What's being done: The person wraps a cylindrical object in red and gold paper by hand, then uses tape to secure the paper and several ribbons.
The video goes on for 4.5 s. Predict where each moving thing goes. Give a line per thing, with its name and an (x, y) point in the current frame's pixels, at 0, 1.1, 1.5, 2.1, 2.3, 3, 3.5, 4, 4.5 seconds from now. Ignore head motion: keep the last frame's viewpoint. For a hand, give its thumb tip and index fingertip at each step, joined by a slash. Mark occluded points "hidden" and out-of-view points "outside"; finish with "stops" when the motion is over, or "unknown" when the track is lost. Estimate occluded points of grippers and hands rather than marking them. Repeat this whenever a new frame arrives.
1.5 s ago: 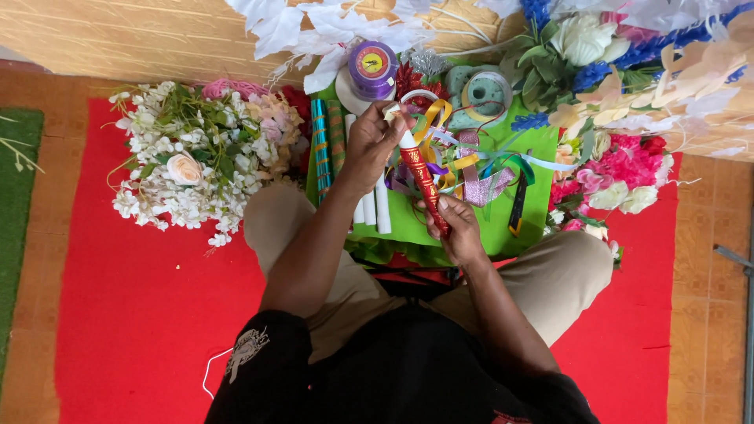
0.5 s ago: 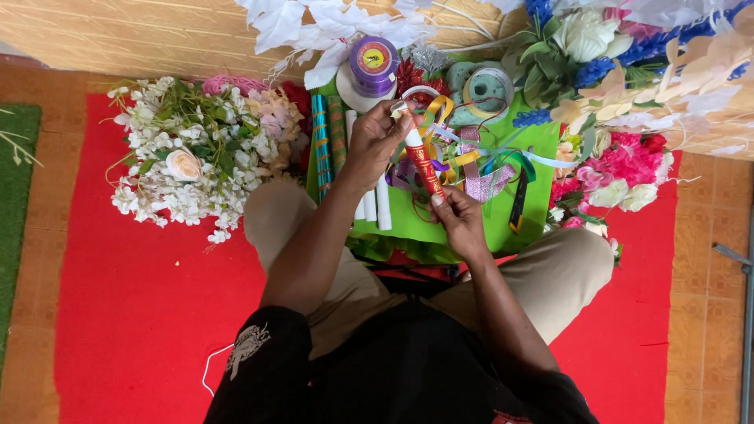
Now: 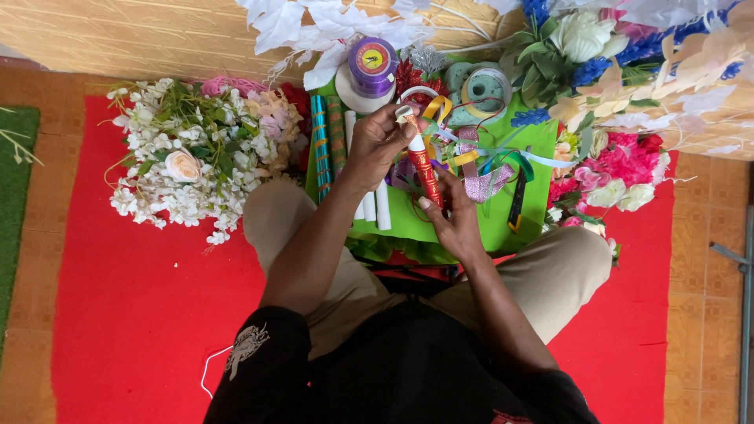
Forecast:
white tube wrapped in red and gold paper: (423, 168) (425, 186) (427, 186) (427, 188) (430, 184) (445, 176) (435, 180) (429, 182) (430, 185)
copper glitter tape strip: (410, 121) (416, 130) (417, 131) (417, 131) (419, 127) (435, 126) (426, 127) (417, 136) (417, 135)
left hand: (418, 127)/(420, 109) (416, 127)/(426, 122) (417, 127)/(428, 127) (406, 123)/(415, 140) (409, 117)/(428, 114) (405, 138)/(408, 122) (408, 132)/(406, 119) (421, 139)/(415, 122) (420, 139)/(413, 126)
right hand: (424, 202)/(437, 169) (415, 179)/(427, 137) (415, 179)/(425, 137) (421, 180)/(424, 140) (422, 177)/(427, 136) (439, 170)/(446, 131) (430, 176)/(434, 141) (426, 180)/(428, 145) (425, 179)/(426, 141)

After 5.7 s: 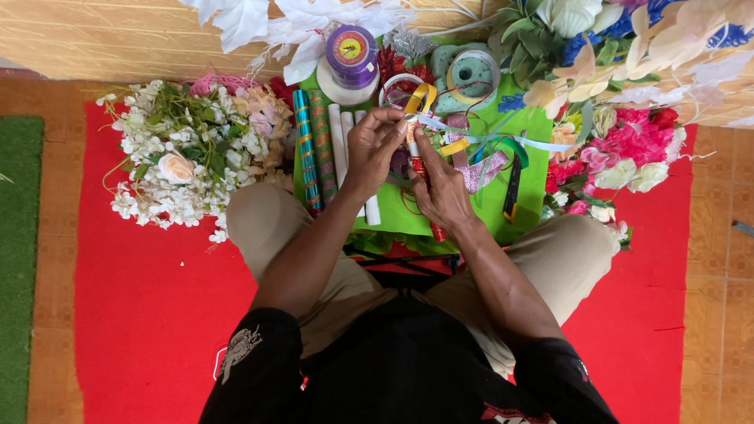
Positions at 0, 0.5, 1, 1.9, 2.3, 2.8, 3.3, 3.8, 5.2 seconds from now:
white tube wrapped in red and gold paper: (423, 180) (422, 181) (423, 180) (426, 181) (424, 183) (432, 176) (437, 173) (437, 173) (428, 175)
copper glitter tape strip: (408, 127) (407, 127) (408, 127) (410, 129) (405, 134) (403, 134) (411, 133) (415, 134) (426, 141)
left hand: (404, 124)/(404, 114) (403, 124)/(404, 115) (403, 126)/(404, 118) (401, 123)/(407, 114) (413, 145)/(421, 115) (402, 138)/(408, 113) (415, 137)/(410, 122) (416, 136)/(408, 122) (422, 137)/(400, 109)
right hand: (417, 170)/(415, 132) (418, 170)/(416, 132) (416, 171)/(417, 129) (417, 176)/(424, 133) (412, 178)/(419, 134) (421, 177)/(433, 133) (428, 166)/(442, 125) (427, 165)/(439, 124) (420, 173)/(446, 123)

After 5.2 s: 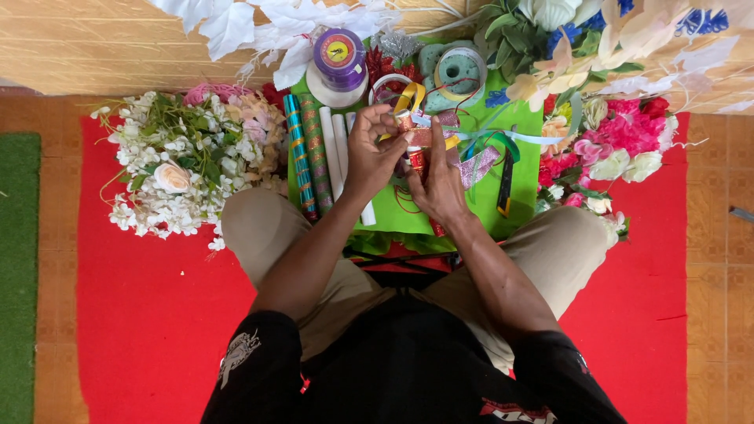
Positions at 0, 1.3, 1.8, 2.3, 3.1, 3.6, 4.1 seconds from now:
white tube wrapped in red and gold paper: (419, 172) (417, 173) (417, 174) (416, 172) (418, 173) (423, 163) (427, 159)
left hand: (411, 135)/(389, 108) (412, 141)/(401, 107) (412, 140)/(401, 110) (406, 129)/(402, 108) (413, 141)/(404, 113) (401, 127)/(382, 110) (399, 128)/(379, 109)
right hand: (412, 170)/(434, 120) (408, 172)/(413, 126) (411, 173)/(415, 129) (411, 170)/(411, 132) (412, 171)/(419, 131) (412, 164)/(421, 144) (418, 158)/(410, 147)

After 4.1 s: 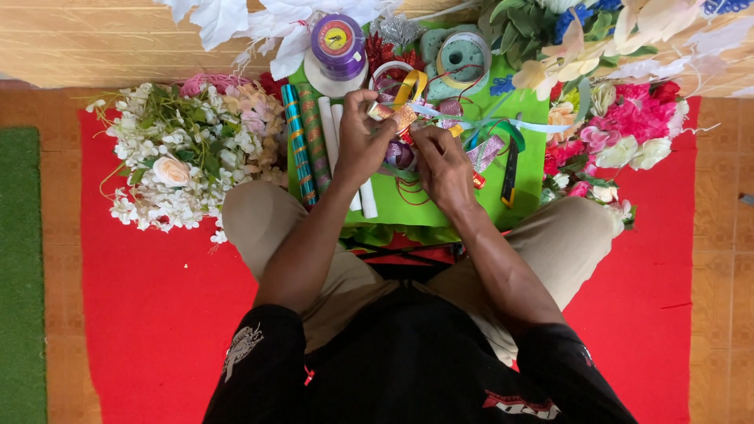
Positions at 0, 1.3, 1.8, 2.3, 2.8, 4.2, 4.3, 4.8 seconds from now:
white tube wrapped in red and gold paper: (426, 146) (422, 106) (390, 83) (395, 80) (407, 84) (396, 91) (395, 92) (403, 94)
copper glitter tape strip: (402, 119) (404, 163) (409, 151) (414, 150) (414, 149) (407, 155) (406, 154) (411, 184)
left hand: (398, 115)/(377, 95) (411, 154)/(411, 155) (407, 133)/(410, 127) (410, 138)/(413, 125) (398, 128)/(410, 146) (406, 129)/(413, 118) (403, 128)/(411, 117) (408, 142)/(422, 133)
right hand: (418, 146)/(409, 135) (446, 132)/(449, 115) (408, 166)/(406, 148) (409, 164)/(415, 145) (414, 163)/(413, 145) (408, 171)/(409, 154) (406, 173)/(408, 155) (429, 150)/(406, 150)

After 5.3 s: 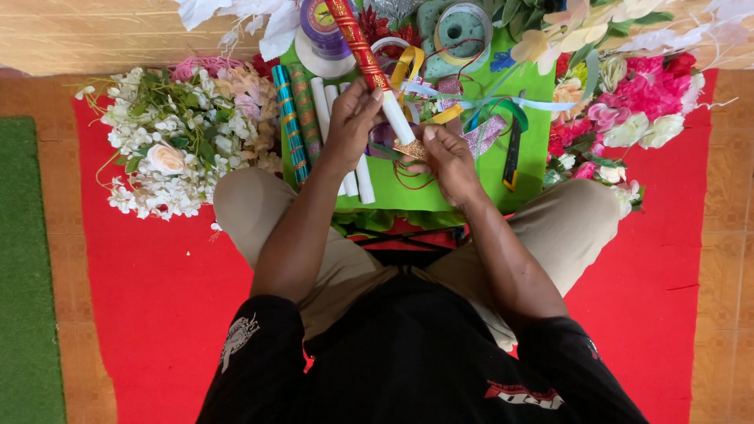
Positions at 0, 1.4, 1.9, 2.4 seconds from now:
white tube wrapped in red and gold paper: (366, 62) (358, 45) (414, 80) (420, 83)
copper glitter tape strip: (411, 150) (428, 158) (428, 147) (428, 148)
left hand: (380, 93)/(388, 87) (377, 96)/(384, 80) (413, 133)/(417, 119) (420, 139)/(421, 123)
right hand: (424, 134)/(410, 134) (428, 158)/(425, 155) (441, 143)/(436, 135) (446, 145)/(442, 136)

